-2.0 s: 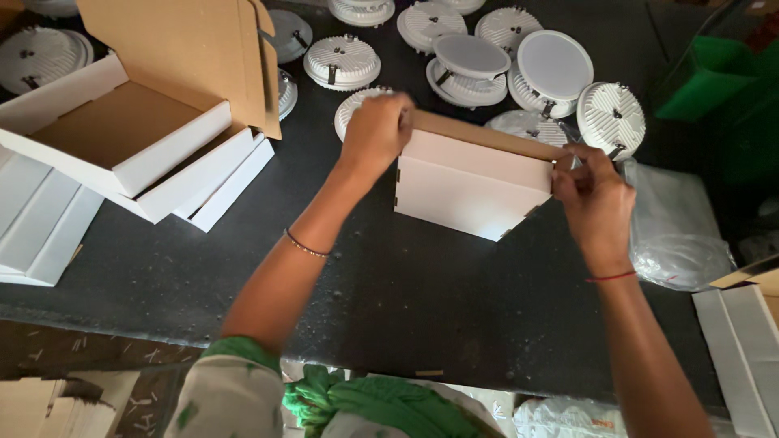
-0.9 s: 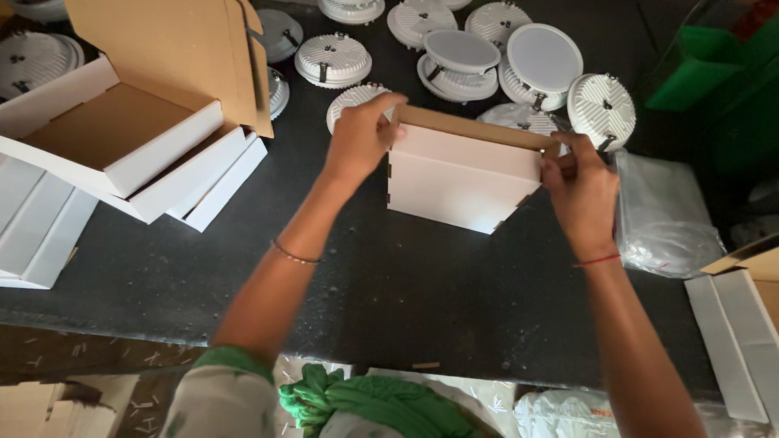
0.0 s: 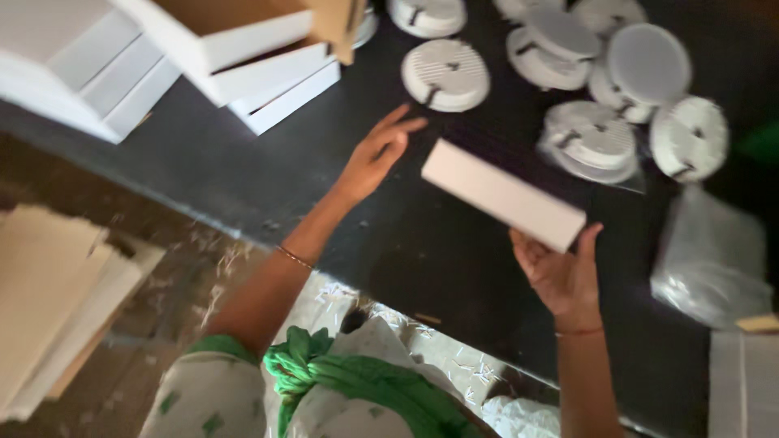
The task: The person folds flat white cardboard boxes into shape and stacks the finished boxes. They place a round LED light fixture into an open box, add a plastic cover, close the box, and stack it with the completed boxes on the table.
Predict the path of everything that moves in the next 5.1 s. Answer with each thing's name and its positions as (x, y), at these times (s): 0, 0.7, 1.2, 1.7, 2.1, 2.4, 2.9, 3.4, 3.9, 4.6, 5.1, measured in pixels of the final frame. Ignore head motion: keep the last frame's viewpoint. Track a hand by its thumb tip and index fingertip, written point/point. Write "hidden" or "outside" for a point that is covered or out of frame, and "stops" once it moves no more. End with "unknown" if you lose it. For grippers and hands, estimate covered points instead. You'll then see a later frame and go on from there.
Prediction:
white cardboard box: (503, 195) (316, 176) (29, 29) outside outside outside outside outside outside hidden hidden
white cardboard box: (757, 383) (757, 383) (757, 383) (757, 383) (757, 383) (757, 383) (757, 383) (757, 383) (757, 383) (757, 383) outside
left hand: (405, 147)/(407, 135) (326, 284)/(339, 269) (205, 254)/(217, 243) (190, 233)/(200, 223) (192, 217)/(202, 207) (183, 204)/(193, 194) (94, 84)/(22, 72) (79, 38)/(9, 33) (81, 62)/outside unknown
right hand: (596, 227)/(533, 223) (396, 208)/(386, 203) (100, 45)/(94, 53) outside (67, 5)/(122, 31) (108, 32)/(159, 33) outside outside outside (363, 240)/(369, 233) (752, 430)/outside

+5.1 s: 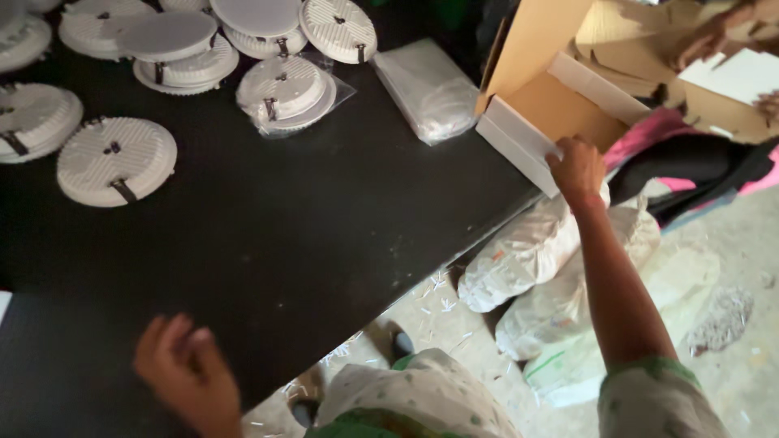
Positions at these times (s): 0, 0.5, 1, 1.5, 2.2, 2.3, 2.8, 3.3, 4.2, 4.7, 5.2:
white cardboard box: (562, 112) (413, 202) (235, 316) (203, 332) (294, 235) (310, 228) (318, 217) (319, 217) (327, 224) (281, 143) (280, 136)
round LED fixture in plastic bag: (284, 89) (284, 89) (284, 89) (286, 86) (342, 215) (306, 238) (323, 227) (323, 227) hidden hidden hidden
left hand: (199, 332)/(172, 322) (362, 266)/(326, 251) (185, 380)/(172, 368) (159, 399)/(146, 383) (247, 267)/(235, 253) (253, 258)/(247, 246) (219, 218)/(182, 209) (217, 131)/(185, 119) (300, 306)/(280, 261) (207, 137)/(169, 119) (170, 101)/(165, 106)
right hand: (546, 154)/(555, 142) (398, 276)/(395, 249) (313, 198)/(311, 188) (277, 122)/(263, 95) (380, 230)/(359, 192) (360, 260)/(336, 223) (360, 191)/(352, 175) (350, 106)/(358, 75) (398, 264)/(379, 214) (349, 92)/(352, 62) (356, 66)/(350, 66)

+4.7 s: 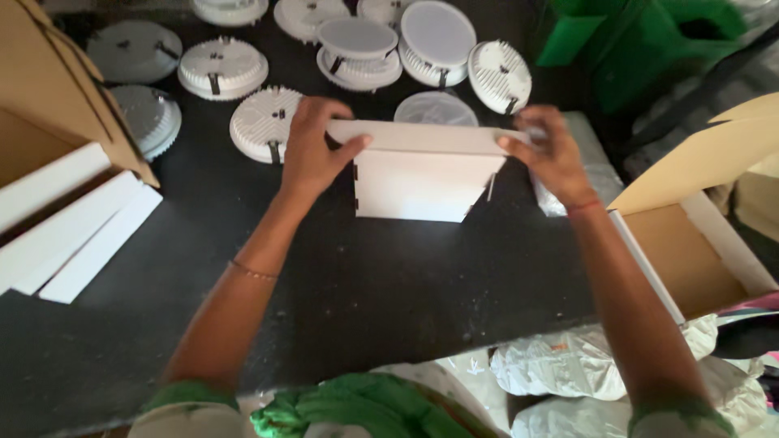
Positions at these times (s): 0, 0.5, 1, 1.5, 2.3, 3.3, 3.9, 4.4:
white cardboard box: (424, 170) (426, 165) (426, 165) (430, 163) (424, 163) (433, 198) (321, 294) outside
left hand: (370, 144)/(348, 119) (356, 105)/(349, 106) (360, 99)/(353, 101) (363, 97)/(360, 97) (357, 112)/(357, 105) (350, 208)/(349, 203) (177, 422)/(160, 402) outside
right hand: (505, 149)/(517, 122) (523, 129)/(516, 126) (517, 130)/(512, 128) (510, 134)/(516, 117) (508, 144)/(515, 124) (510, 258)/(483, 261) (370, 295)/(371, 286) outside

